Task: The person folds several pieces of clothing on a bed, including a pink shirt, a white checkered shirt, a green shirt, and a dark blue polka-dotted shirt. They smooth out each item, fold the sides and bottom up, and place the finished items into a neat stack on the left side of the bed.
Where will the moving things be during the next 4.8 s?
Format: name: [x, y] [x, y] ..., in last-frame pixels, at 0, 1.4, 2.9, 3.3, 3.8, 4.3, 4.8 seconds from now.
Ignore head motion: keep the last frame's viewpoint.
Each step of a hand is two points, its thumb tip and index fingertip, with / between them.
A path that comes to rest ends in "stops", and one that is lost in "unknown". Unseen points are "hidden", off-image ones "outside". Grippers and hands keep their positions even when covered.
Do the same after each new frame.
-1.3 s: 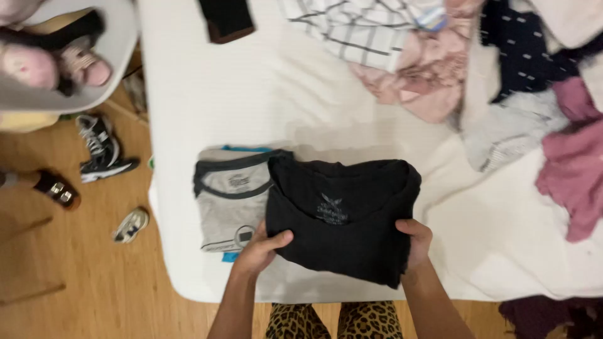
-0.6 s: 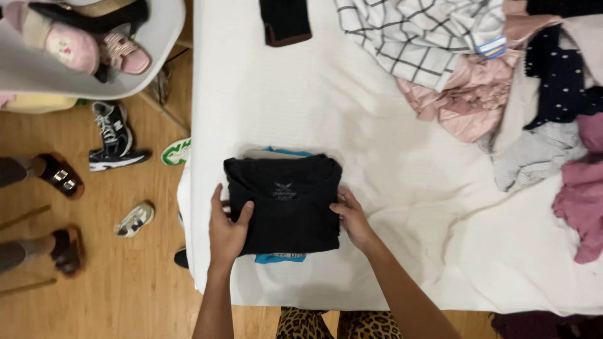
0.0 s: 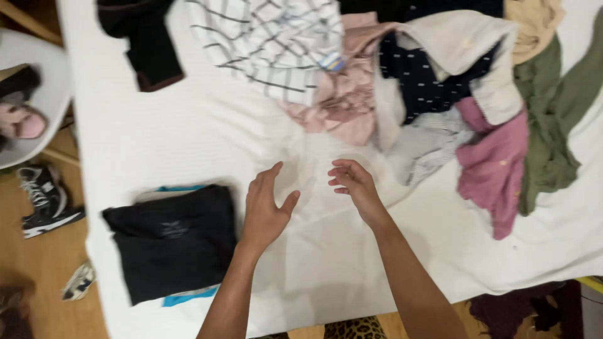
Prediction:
pink buttoned shirt: [494, 168] [488, 165] [535, 264] [539, 289] [501, 207] [459, 292] [417, 242]
left hand: [297, 194]/[278, 162] [405, 175]/[408, 172] [578, 306]/[521, 196] [498, 281]/[501, 239] [372, 194]/[397, 168] outside [293, 187]/[304, 184]
right hand: [339, 174]/[333, 165] [481, 175]/[498, 159] outside outside outside outside [547, 181]/[537, 174]

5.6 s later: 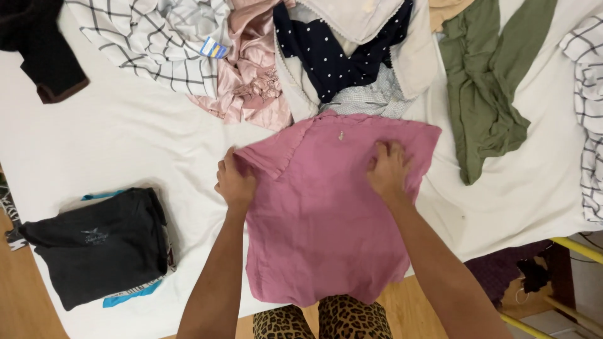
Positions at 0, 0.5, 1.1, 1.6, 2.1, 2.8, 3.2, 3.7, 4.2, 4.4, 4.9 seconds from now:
pink buttoned shirt: [328, 207] [336, 204] [350, 208] [357, 206] [362, 206] [349, 194] [335, 198] [332, 195] [338, 202] stops
left hand: [250, 169]/[231, 148] [255, 205]/[236, 201] [312, 266]/[303, 243] [344, 233]/[339, 219] [374, 170]/[375, 152] [401, 177]/[393, 167] [357, 162]/[359, 162] [364, 161]/[361, 148] [344, 138]/[341, 136] [338, 153]/[328, 142] [326, 144]/[305, 131]
right hand: [371, 162]/[376, 144] [270, 180]/[269, 155] [353, 132]/[342, 128] [364, 151]/[371, 125] [406, 198]/[427, 193] [394, 256]/[399, 247] [357, 285]/[362, 281] [359, 270]/[371, 246] [342, 263]/[342, 252] [360, 224]/[357, 211] [377, 145]/[385, 132]

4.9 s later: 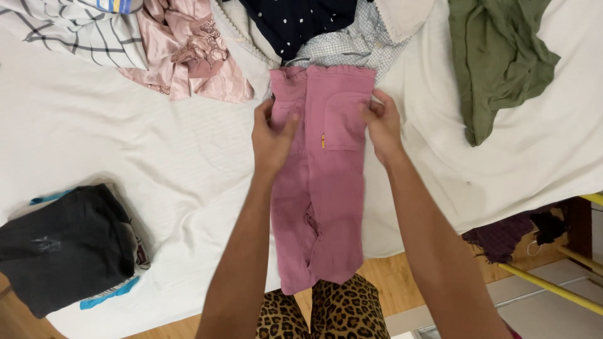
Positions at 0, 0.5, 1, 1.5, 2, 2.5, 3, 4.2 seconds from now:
pink buttoned shirt: [318, 179] [319, 139] [323, 191] [322, 196] [322, 190] [320, 180] [325, 206] [294, 215]
left hand: [296, 114]/[271, 99] [286, 63]/[288, 62] [295, 197]/[295, 191] [287, 182]/[269, 164] [282, 152]/[268, 124] [281, 126]/[267, 102] [288, 198]/[279, 190] [310, 194]/[329, 209]
right hand: [362, 108]/[372, 91] [384, 63]/[380, 54] [374, 193]/[373, 187] [371, 175]/[376, 156] [359, 146]/[352, 125] [360, 120]/[368, 96] [380, 187]/[386, 181] [337, 250]/[320, 239]

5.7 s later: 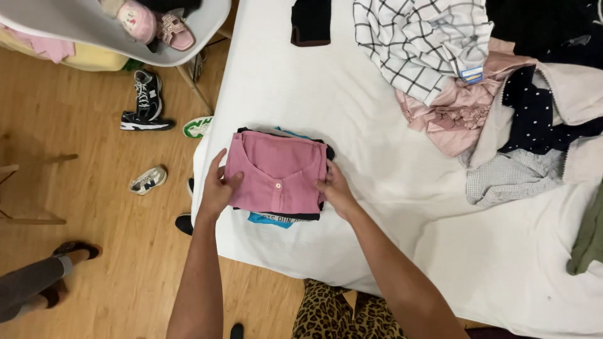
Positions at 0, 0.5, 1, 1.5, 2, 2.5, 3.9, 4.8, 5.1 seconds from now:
pink buttoned shirt: [277, 174] [279, 179] [258, 165] stops
white fine-checkered shirt: [514, 176] [514, 176] [514, 176] [517, 182] [513, 185] outside outside [583, 267] outside
left hand: [241, 175]/[225, 150] [277, 164]/[262, 139] [444, 206]/[447, 182] [508, 225]/[510, 204] [491, 209]/[490, 203] outside [585, 227]/[579, 231] [602, 283]/[600, 266] [569, 246]/[564, 249]
right hand: [315, 181]/[323, 159] [358, 189]/[358, 174] [495, 222]/[492, 210] [549, 242]/[552, 231] [538, 259]/[537, 247] outside outside outside outside

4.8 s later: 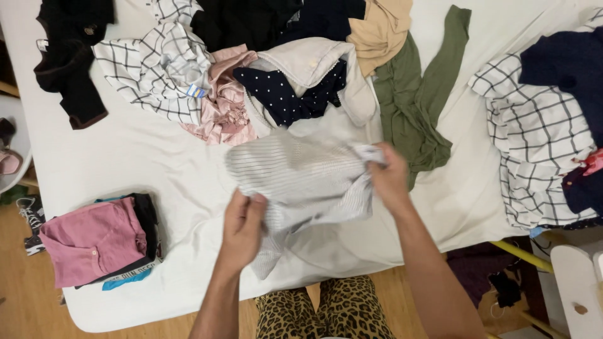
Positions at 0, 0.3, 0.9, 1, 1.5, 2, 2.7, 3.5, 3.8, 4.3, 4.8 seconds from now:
white fine-checkered shirt: [301, 184] [317, 162] [338, 189] [345, 189] [337, 152] [347, 249] [290, 198] [276, 200] [271, 194] [273, 194] [278, 191]
left hand: [260, 196]/[266, 183] [222, 183]/[214, 188] [306, 198]/[286, 157] [311, 207]/[302, 170] [250, 179]/[253, 158] [211, 282]/[216, 254] [234, 157]/[226, 148] [236, 144]/[236, 141] [221, 147]/[217, 142] [237, 196]/[221, 199] [251, 224]/[251, 219]
right hand: [368, 165]/[363, 155] [418, 134]/[420, 115] [403, 175]/[397, 182] [414, 173]/[408, 178] [443, 141]/[438, 135] [500, 213]/[487, 204] [329, 126]/[330, 110] [268, 139]/[266, 127] [267, 115]/[269, 111] [229, 155]/[226, 134] [239, 137]/[235, 136]

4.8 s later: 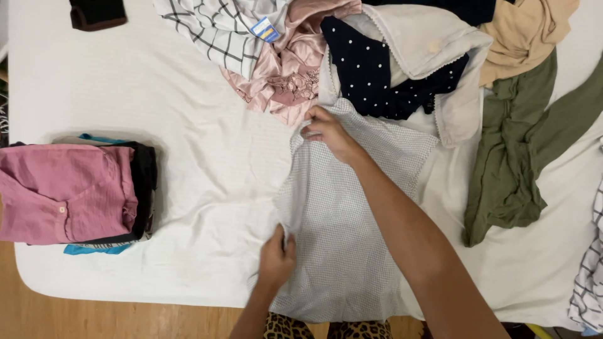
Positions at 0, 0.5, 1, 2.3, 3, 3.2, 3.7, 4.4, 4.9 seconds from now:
white fine-checkered shirt: [344, 217] [361, 216] [364, 217] [349, 210] [358, 212] [354, 213] [358, 218] [348, 212] [345, 215]
left hand: [291, 239]/[290, 231] [352, 274]/[339, 233] [358, 268]/[359, 246] [374, 184]/[378, 192] [378, 200]/[381, 174] [370, 204]/[373, 181] [348, 212]/[346, 192] [327, 298]/[329, 291] [313, 288]/[296, 284]
right hand: [309, 127]/[306, 123] [366, 134]/[369, 124] [373, 198]/[374, 180] [342, 321]/[340, 297] [421, 161]/[439, 152] [413, 142]/[426, 128] [380, 173]/[383, 153] [340, 307]/[352, 301] [344, 304]/[359, 301]

